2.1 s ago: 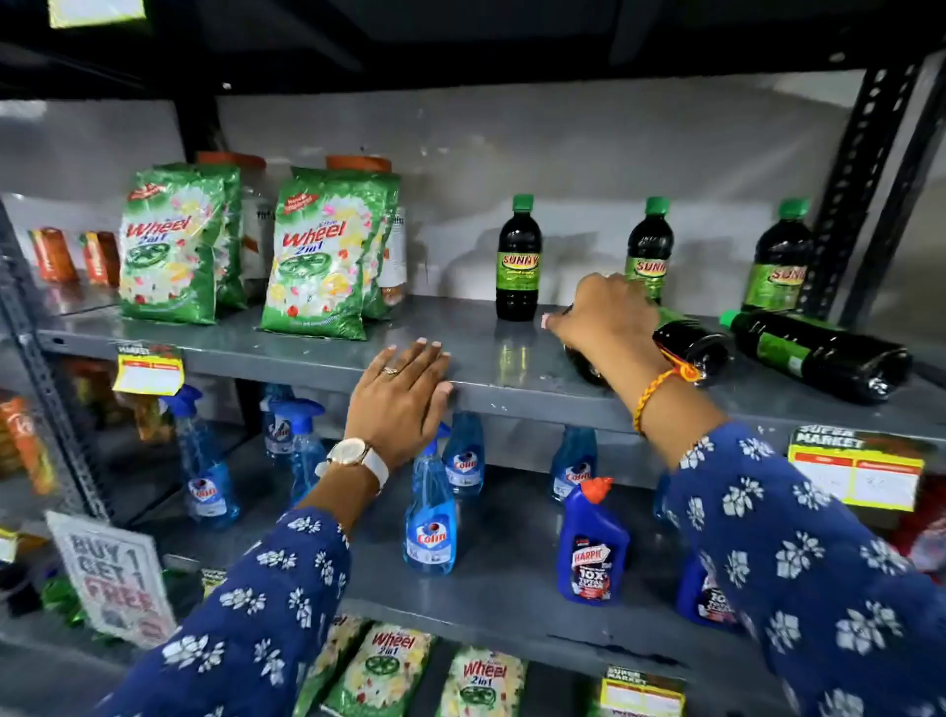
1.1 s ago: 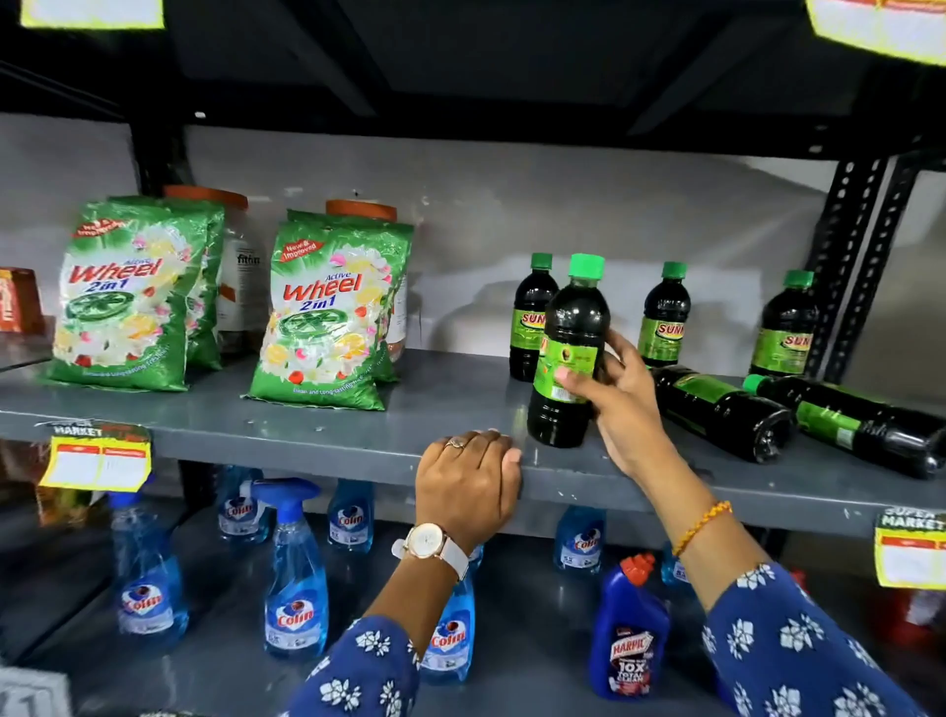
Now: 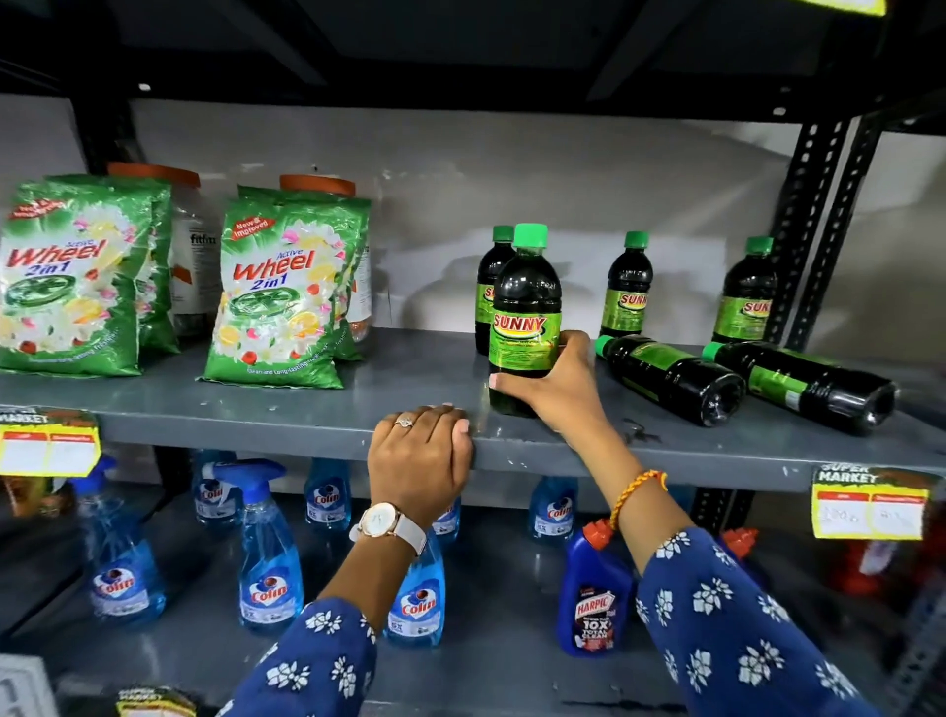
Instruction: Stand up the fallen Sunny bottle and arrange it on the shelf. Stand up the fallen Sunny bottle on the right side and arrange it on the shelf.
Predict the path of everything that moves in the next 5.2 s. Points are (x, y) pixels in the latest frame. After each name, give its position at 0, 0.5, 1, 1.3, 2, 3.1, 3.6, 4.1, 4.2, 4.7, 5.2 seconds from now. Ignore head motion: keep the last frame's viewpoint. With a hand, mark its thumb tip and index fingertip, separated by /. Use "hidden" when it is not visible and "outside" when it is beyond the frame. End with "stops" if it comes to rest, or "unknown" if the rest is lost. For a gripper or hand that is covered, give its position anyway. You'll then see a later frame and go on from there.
dark Sunny bottle with green cap: (670, 375) (670, 375) (670, 375) (670, 375) (644, 337) (675, 331) (675, 331) (679, 330) (680, 330) (678, 333) (701, 345)
left hand: (454, 412)/(451, 414) (455, 412)/(453, 416) (457, 416)/(453, 419) (514, 425)/(509, 377) (645, 436)/(630, 424) stops
right hand: (493, 377)/(547, 340) (492, 382)/(539, 347) (494, 396)/(536, 351) (604, 339)/(643, 322) (645, 362)/(674, 343) (648, 378)/(699, 346) (667, 378)/(702, 345) (647, 379)/(695, 345) (653, 384)/(696, 350) (656, 392)/(674, 365) (679, 412)/(700, 386)

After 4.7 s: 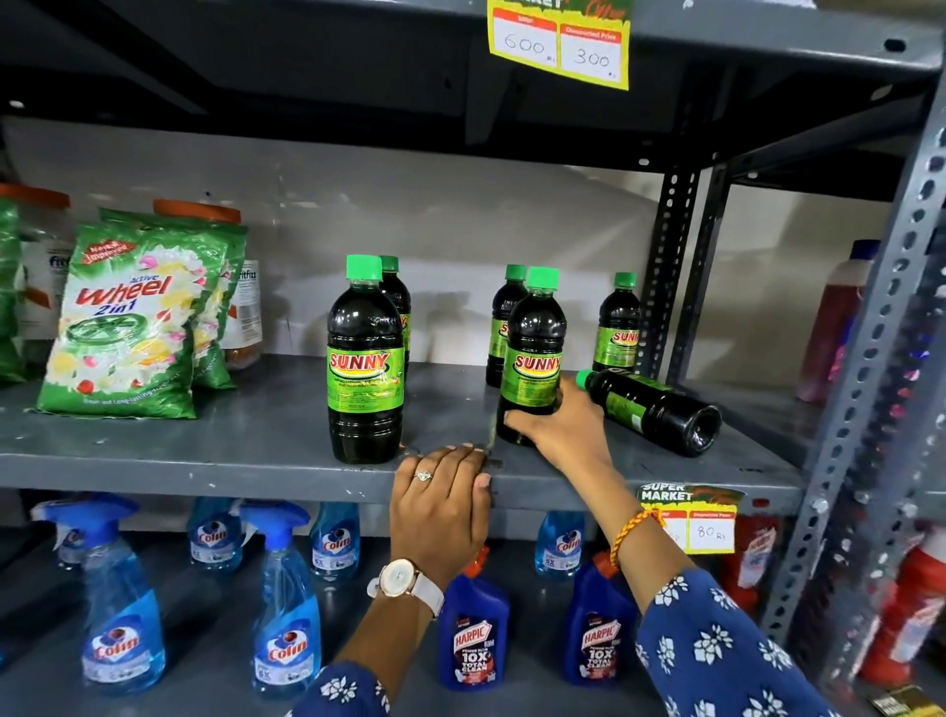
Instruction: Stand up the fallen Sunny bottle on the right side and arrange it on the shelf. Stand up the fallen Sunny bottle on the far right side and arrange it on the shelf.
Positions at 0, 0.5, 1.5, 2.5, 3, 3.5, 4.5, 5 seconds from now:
dark Sunny bottle with green cap: (649, 408) (649, 408) (634, 399) (663, 365) (666, 365) (666, 364) (696, 380) (697, 380)
left hand: (478, 466)/(476, 449) (476, 463)/(474, 455) (653, 471)/(641, 470) (646, 459)/(620, 457) (638, 465)/(619, 452) (639, 465)/(622, 453) (639, 464)/(624, 459) (643, 472)/(626, 463)
right hand: (503, 417)/(528, 391) (511, 436)/(538, 412) (636, 414)/(658, 385) (660, 409)/(673, 380) (640, 400)/(684, 369) (624, 395)/(692, 371) (669, 437)/(697, 402) (672, 436)/(721, 394)

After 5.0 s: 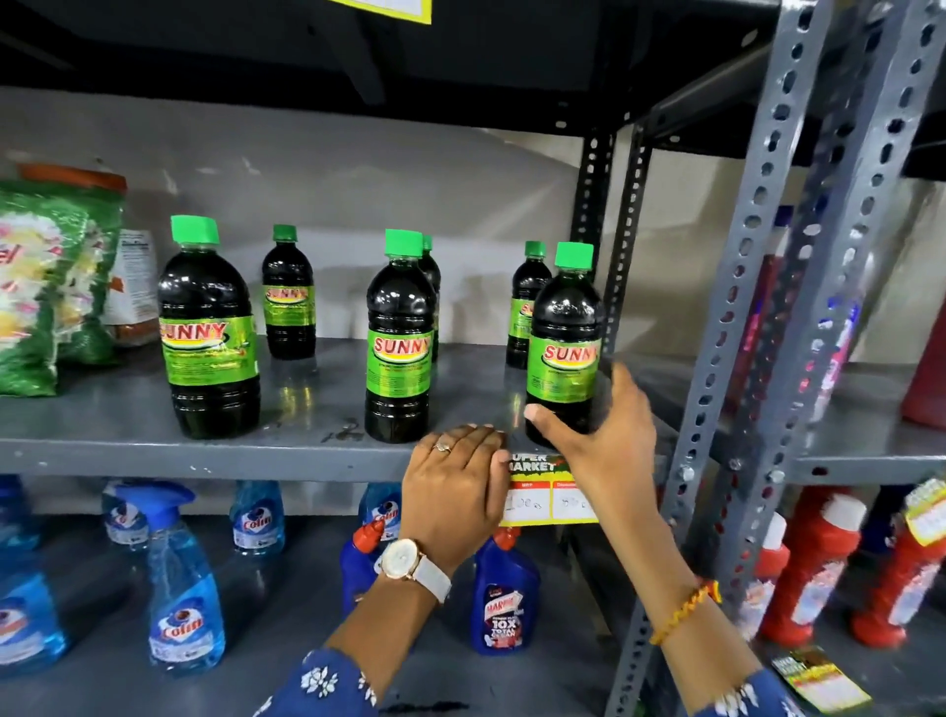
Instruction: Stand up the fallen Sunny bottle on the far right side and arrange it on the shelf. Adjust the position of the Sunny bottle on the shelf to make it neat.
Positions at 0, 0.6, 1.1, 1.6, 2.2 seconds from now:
dark Sunny bottle with green cap: (207, 334) (207, 334) (228, 326) (218, 328) (207, 337)
left hand: (498, 443)/(497, 436) (237, 371)/(122, 338) (264, 400)/(197, 398) (265, 407)/(185, 374) (448, 405)/(326, 351)
right hand: (530, 406)/(591, 363) (352, 402)/(457, 351) (357, 418)/(405, 380) (360, 420)/(413, 379) (522, 407)/(604, 366)

